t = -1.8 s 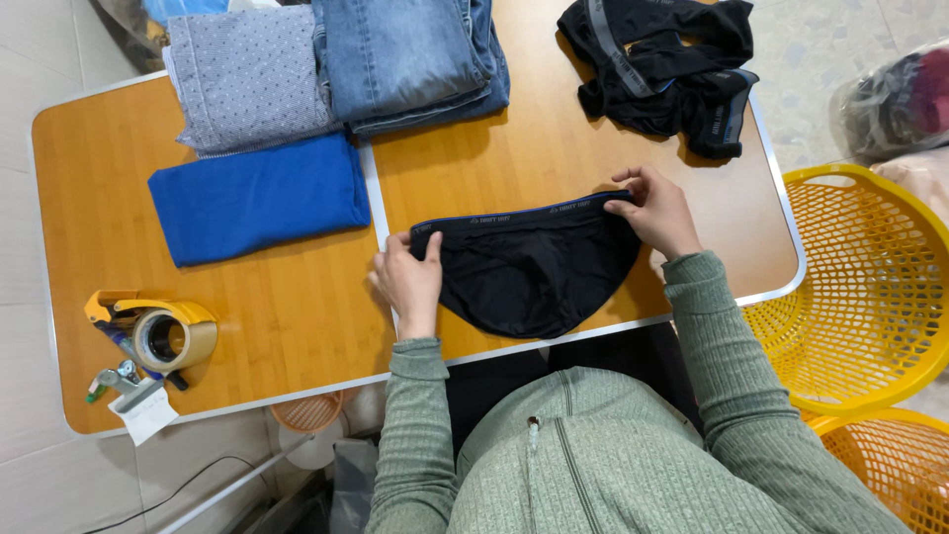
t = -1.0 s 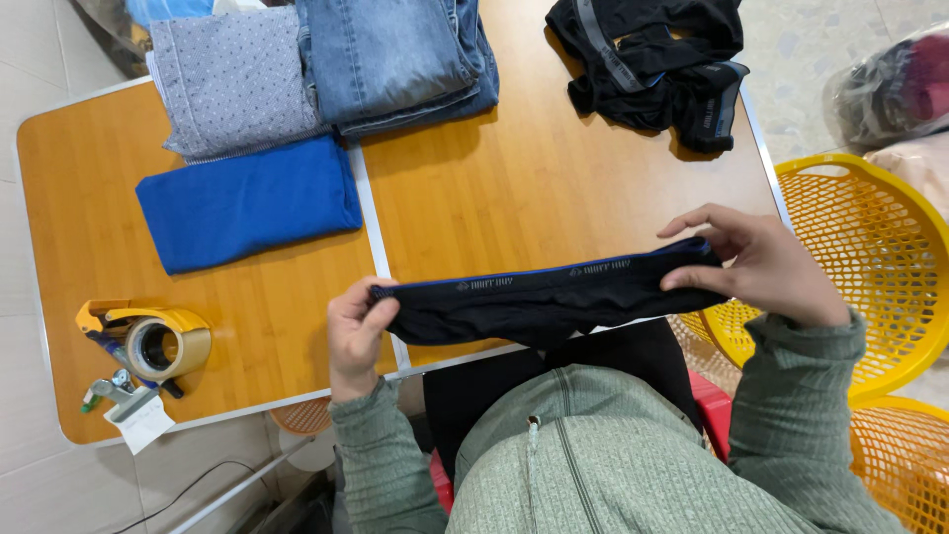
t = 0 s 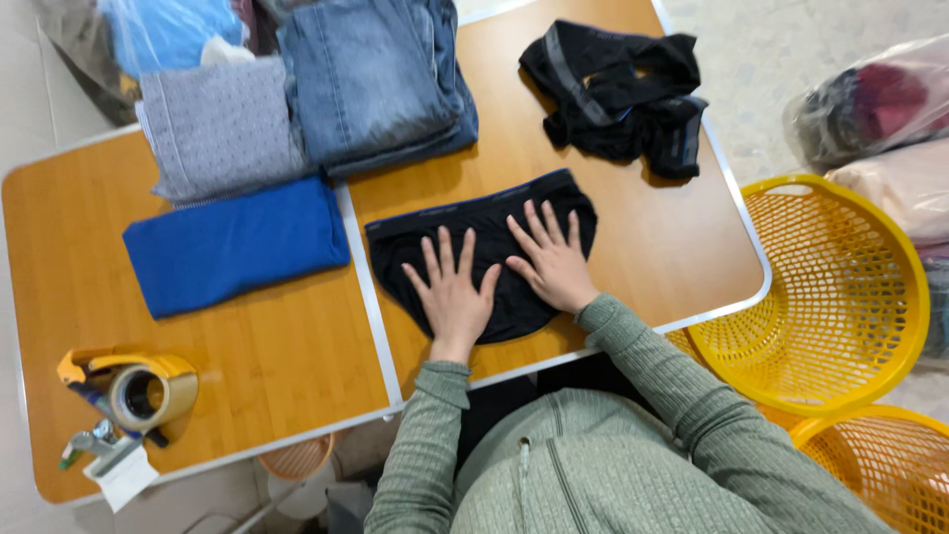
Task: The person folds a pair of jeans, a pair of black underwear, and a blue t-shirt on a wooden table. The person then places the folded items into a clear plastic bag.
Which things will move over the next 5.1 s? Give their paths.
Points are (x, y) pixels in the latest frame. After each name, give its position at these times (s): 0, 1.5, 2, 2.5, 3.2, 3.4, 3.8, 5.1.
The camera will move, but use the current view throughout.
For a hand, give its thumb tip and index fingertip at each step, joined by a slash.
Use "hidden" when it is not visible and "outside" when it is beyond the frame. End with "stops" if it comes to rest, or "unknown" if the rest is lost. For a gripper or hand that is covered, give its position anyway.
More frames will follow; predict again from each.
black briefs: (492, 260) (487, 324) stops
black briefs: (601, 71) (548, 189) (553, 203) (513, 243) (529, 246) (548, 243) (534, 261) (523, 275)
left hand: (496, 266)/(468, 229) (509, 250)/(473, 218) (484, 243)/(485, 235) (403, 241)/(428, 226) (534, 261)/(516, 242) (502, 251)/(499, 245) (449, 280)/(444, 293) (422, 299)/(409, 287)
right hand: (509, 261)/(511, 217) (531, 278)/(512, 254) (592, 134)/(587, 131) (584, 176)/(585, 202) (574, 229)/(560, 257) (602, 208)/(582, 226) (604, 207)/(594, 216) (611, 246)/(640, 226)

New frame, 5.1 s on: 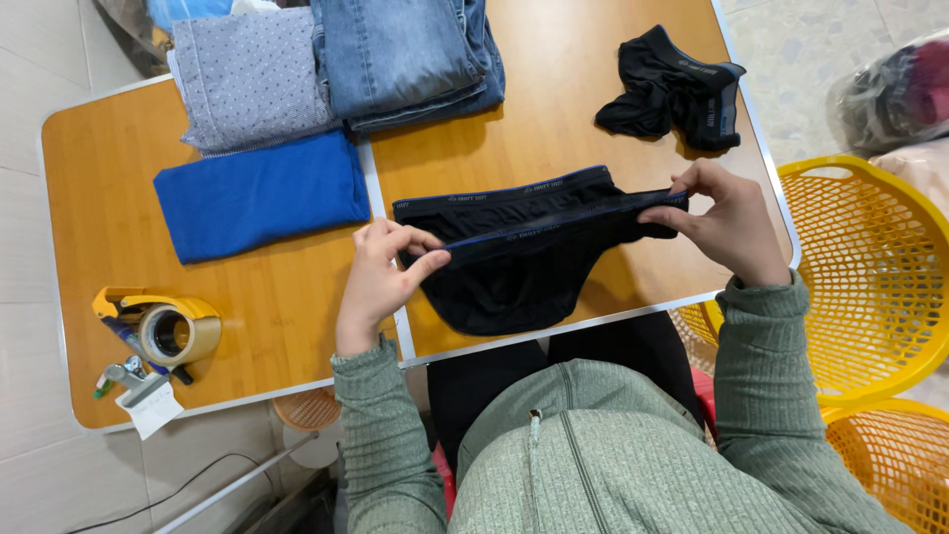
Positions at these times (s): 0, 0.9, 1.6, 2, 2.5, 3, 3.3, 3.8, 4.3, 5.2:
black briefs: (552, 240) (560, 230) (555, 229) (527, 278) (516, 256) (522, 243) (528, 239) (528, 228) (552, 214) (497, 231)
black briefs: (672, 92) (672, 92) (672, 92) (672, 92) (672, 92) (672, 92) (672, 92) (672, 92) (672, 92) (726, 113)
left hand: (446, 260)/(434, 247) (429, 230)/(420, 237) (426, 259)/(417, 249) (383, 260)/(387, 252) (418, 222)/(410, 221) (434, 221)/(415, 202) (524, 243)/(502, 204) (521, 240)/(497, 201) (557, 257)/(548, 218) (561, 250)/(556, 221)
right hand: (645, 217)/(678, 197) (658, 199)/(661, 181) (655, 207)/(666, 200) (643, 247)/(667, 244) (600, 184)/(611, 188) (595, 177)/(617, 162) (540, 231)/(542, 192) (555, 288)/(550, 279) (580, 294)/(579, 282) (774, 137)/(789, 132)

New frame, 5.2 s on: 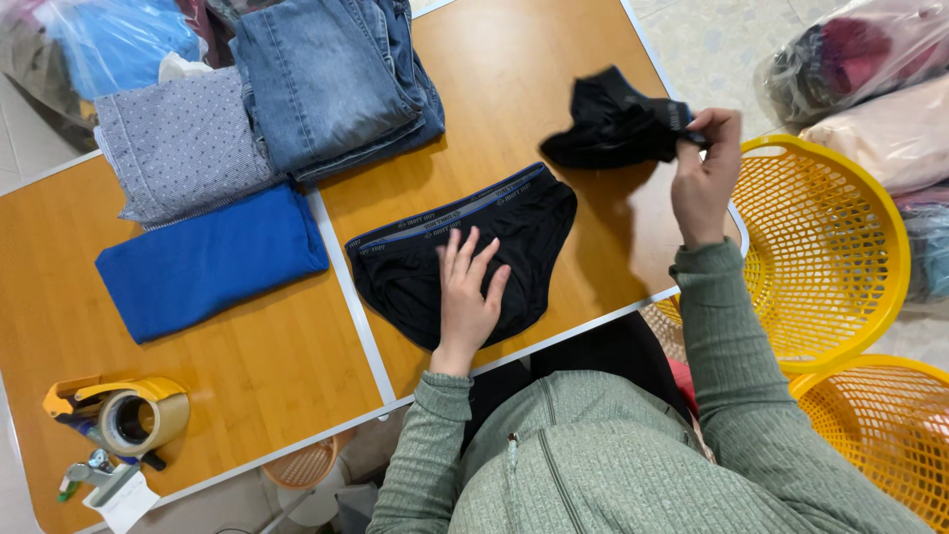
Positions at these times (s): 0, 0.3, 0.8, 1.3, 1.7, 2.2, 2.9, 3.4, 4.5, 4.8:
black briefs: (620, 126) (631, 219) (563, 255) (551, 277) (536, 274) (515, 263) (487, 294) (470, 282) (467, 274) (464, 276)
left hand: (506, 269)/(496, 242) (540, 261)/(538, 233) (487, 257)/(496, 256) (452, 252)/(468, 252) (433, 259)/(448, 249) (427, 255)/(416, 253) (496, 331)/(488, 323) (428, 351)/(406, 315) (373, 260)/(360, 250) (391, 260)/(367, 244)
right hand: (683, 133)/(694, 128) (577, 229)/(570, 195) (593, 256)/(594, 219) (633, 239)/(617, 234) (623, 238)/(598, 230) (607, 248)/(587, 240) (469, 209)/(457, 203) (462, 187)/(454, 174) (528, 180)/(552, 179) (516, 209)/(526, 190)

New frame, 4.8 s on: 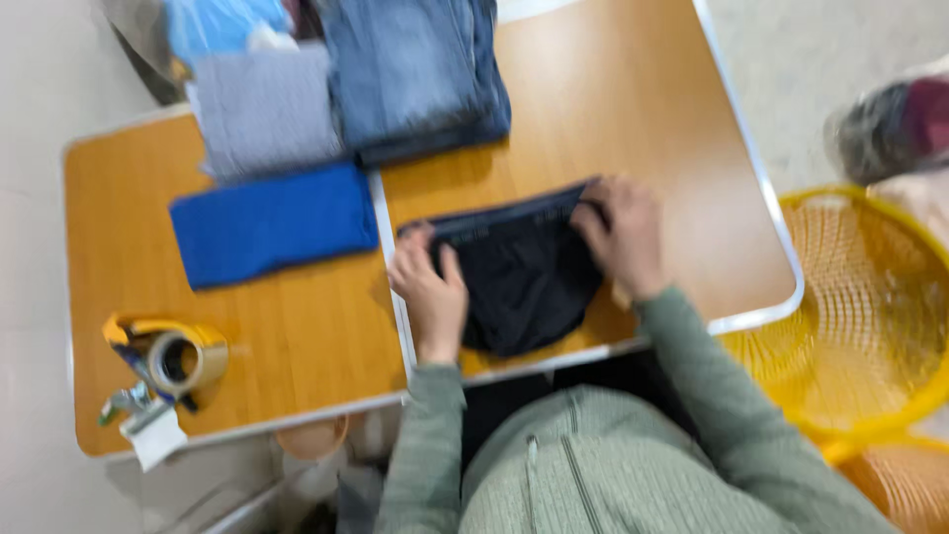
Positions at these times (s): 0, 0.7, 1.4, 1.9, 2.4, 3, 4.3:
black briefs: (519, 274) (504, 243) (510, 231) (501, 230) (493, 244) (520, 223) (478, 247)
left hand: (447, 250)/(427, 231) (506, 237)/(479, 201) (501, 270)/(479, 237) (508, 317)/(476, 276) (487, 310)/(463, 288) (560, 302)/(542, 259) (438, 301)/(424, 283)
right hand: (576, 218)/(589, 201) (523, 234)/(524, 192) (530, 243)/(528, 202) (521, 274)/(514, 233) (538, 254)/(538, 222) (587, 185)/(630, 159) (429, 262)/(425, 226)

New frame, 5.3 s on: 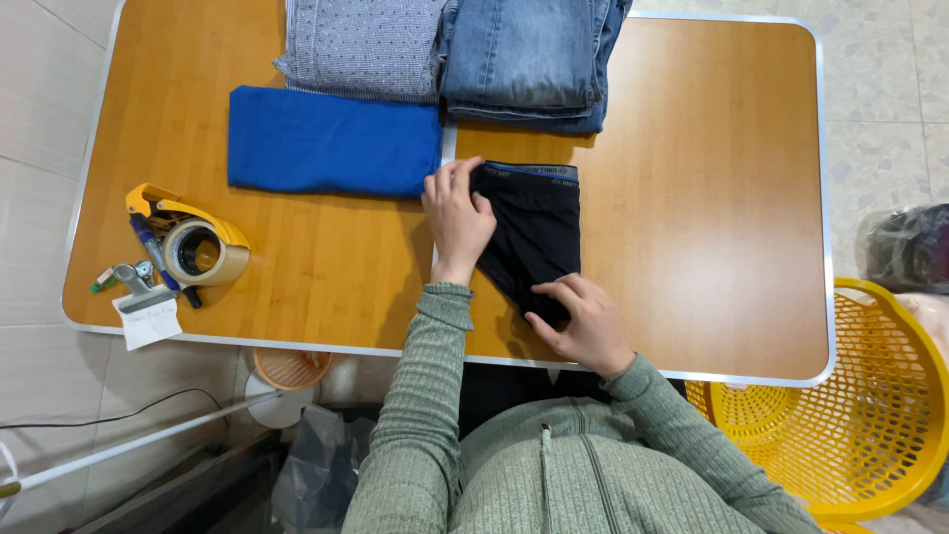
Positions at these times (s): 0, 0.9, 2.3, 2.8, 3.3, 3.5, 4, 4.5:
black briefs: (531, 237) (529, 248) (322, 263) stops
blue t-shirt with red lettering: (334, 142) (334, 142) (334, 142) (318, 140) (526, 210) (566, 223) (615, 227) (608, 275)
left hand: (479, 195)/(477, 163) (484, 255)/(440, 216) (394, 239)/(349, 213) (401, 164)/(388, 143) (593, 276)/(597, 249) (633, 288)/(637, 264) (547, 187)/(558, 150) (494, 347)/(509, 324)
right hand: (532, 315)/(537, 291) (578, 267)/(605, 233) (504, 308)/(506, 265) (508, 300)/(511, 262) (619, 235)/(641, 209) (661, 242)/(670, 231) (714, 216)/(716, 212) (669, 381)/(667, 353)

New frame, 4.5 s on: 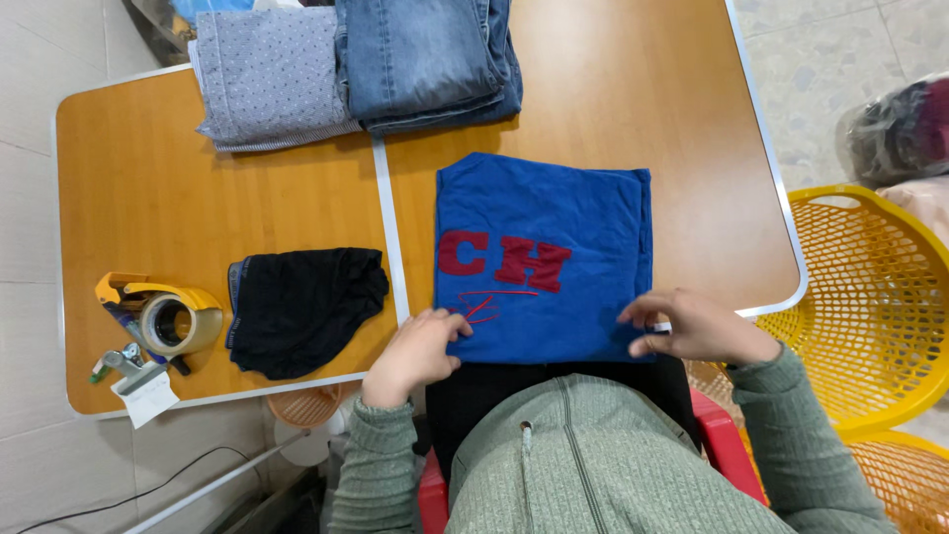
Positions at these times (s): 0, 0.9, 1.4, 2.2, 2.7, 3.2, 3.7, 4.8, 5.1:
blue t-shirt with red lettering: (544, 261) (546, 224) (550, 225) (543, 227) (543, 233) (541, 247) (551, 253) (581, 219) (574, 224)
left hand: (459, 358)/(468, 331) (553, 240)/(531, 199) (465, 158)/(445, 143) (450, 333)/(453, 294) (435, 318)/(457, 294) (464, 346)/(494, 315) (452, 335)/(480, 321) (509, 255)/(478, 214) (453, 223)/(410, 195)
right hand: (633, 347)/(626, 319) (608, 200)/(638, 165) (596, 141)/(608, 121) (661, 284)/(664, 279) (658, 307)/(650, 300) (603, 278)/(595, 272) (568, 157)/(580, 139) (614, 208)/(648, 165) (616, 210)/(650, 168)

